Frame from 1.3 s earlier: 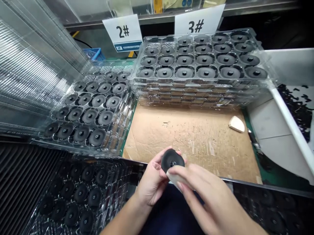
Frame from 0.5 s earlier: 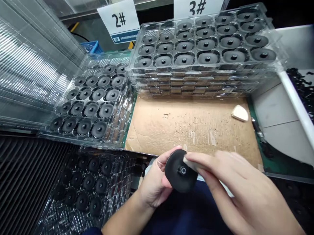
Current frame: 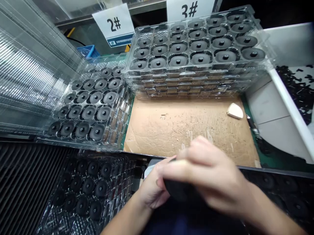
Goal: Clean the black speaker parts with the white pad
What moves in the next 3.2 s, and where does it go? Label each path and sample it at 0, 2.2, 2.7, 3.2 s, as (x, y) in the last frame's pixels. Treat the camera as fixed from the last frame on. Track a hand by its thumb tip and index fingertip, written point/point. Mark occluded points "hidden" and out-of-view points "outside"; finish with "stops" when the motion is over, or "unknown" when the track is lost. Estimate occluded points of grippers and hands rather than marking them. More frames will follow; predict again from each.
black round speaker part: (178, 187) (186, 181) (183, 176) (181, 173)
white wedge-shaped pad: (181, 161) (193, 154) (204, 178) (187, 159)
left hand: (183, 170)/(186, 159) (178, 190)/(189, 159) unknown
right hand: (182, 175)/(161, 176) (197, 151)/(191, 148) (195, 179)/(177, 177) (195, 165)/(179, 162)

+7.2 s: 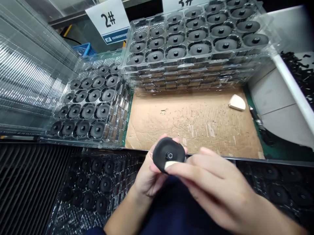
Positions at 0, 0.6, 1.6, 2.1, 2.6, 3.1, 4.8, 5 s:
black round speaker part: hidden (172, 155) (171, 159) (178, 170) (164, 161) (152, 153) hidden (178, 199)
white wedge-shaped pad: (172, 166) (208, 151) (174, 178) (193, 164) (157, 161) (177, 159) (159, 184) (191, 125)
right hand: (184, 174)/(165, 166) (210, 150)/(203, 140) (175, 173)/(161, 168) (199, 169)/(181, 161) (172, 169)/(155, 170) (171, 160)/(161, 154) (185, 193)/(161, 192) (192, 125)/(185, 123)

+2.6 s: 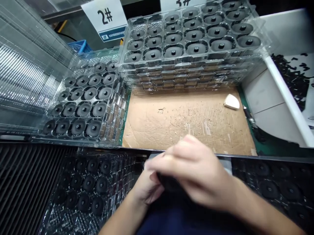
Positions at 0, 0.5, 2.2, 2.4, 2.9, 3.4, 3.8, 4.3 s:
black round speaker part: (163, 158) (151, 151) hidden (177, 195) outside (154, 232) (154, 210) outside
white wedge-shaped pad: (156, 159) (176, 157) (157, 180) (189, 124) (189, 127) stops
right hand: (171, 165)/(154, 166) (170, 157)/(159, 151) (184, 188)/(160, 187) (190, 124)/(183, 122) (193, 150)/(186, 145) (181, 217)/(165, 213) (161, 226)/(161, 225) (159, 212)/(153, 210)

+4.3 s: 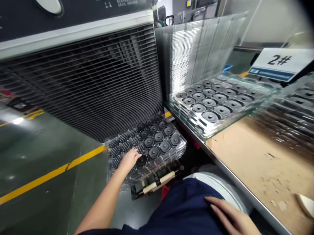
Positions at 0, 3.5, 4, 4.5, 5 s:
black round speaker part: hidden hidden outside outside (310, 185)

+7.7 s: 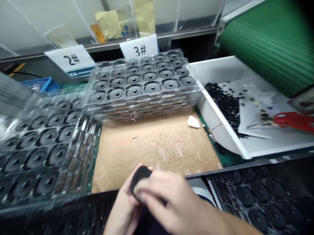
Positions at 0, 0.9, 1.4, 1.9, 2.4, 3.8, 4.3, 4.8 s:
white wedge-shaped pad: (141, 195) (119, 197) (161, 175) (135, 190) (120, 219) (117, 227) (124, 195) (93, 209)
black round speaker part: (141, 183) (135, 219) (117, 206) (114, 213) (113, 212) (120, 198) (128, 204) (122, 208)
left hand: (143, 190)/(143, 167) (138, 207)/(143, 184) (104, 221)/(119, 183) outside/(121, 187) outside/(115, 187) (119, 211)/(125, 178) (112, 223)/(128, 183) unknown
right hand: (138, 193)/(126, 195) (127, 208)/(109, 218) (160, 179)/(158, 170) (139, 191)/(129, 181) (137, 218)/(118, 213) (123, 213)/(106, 213) (134, 202)/(123, 199) (116, 207)/(104, 210)

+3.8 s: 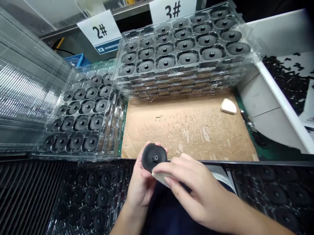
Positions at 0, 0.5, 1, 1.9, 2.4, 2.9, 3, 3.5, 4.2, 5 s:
white wedge-shaped pad: (162, 178) (166, 155) (141, 160) (140, 156) (170, 152) (168, 152) (191, 138) (194, 155) (184, 162) (180, 156)
black round speaker part: (155, 159) (162, 165) (157, 167) (149, 170) (169, 172) (173, 174) (174, 174) (171, 171) (169, 195) (168, 185)
left hand: (157, 167)/(156, 144) (151, 175)/(159, 149) unknown
right hand: (162, 170)/(147, 166) (173, 163)/(160, 160) (158, 163)/(144, 164) (150, 168)/(138, 160) (178, 167)/(163, 161) (180, 166)/(162, 162) (194, 144)/(182, 136) (194, 154)/(187, 148) (185, 165)/(177, 157) (181, 158)/(175, 153)

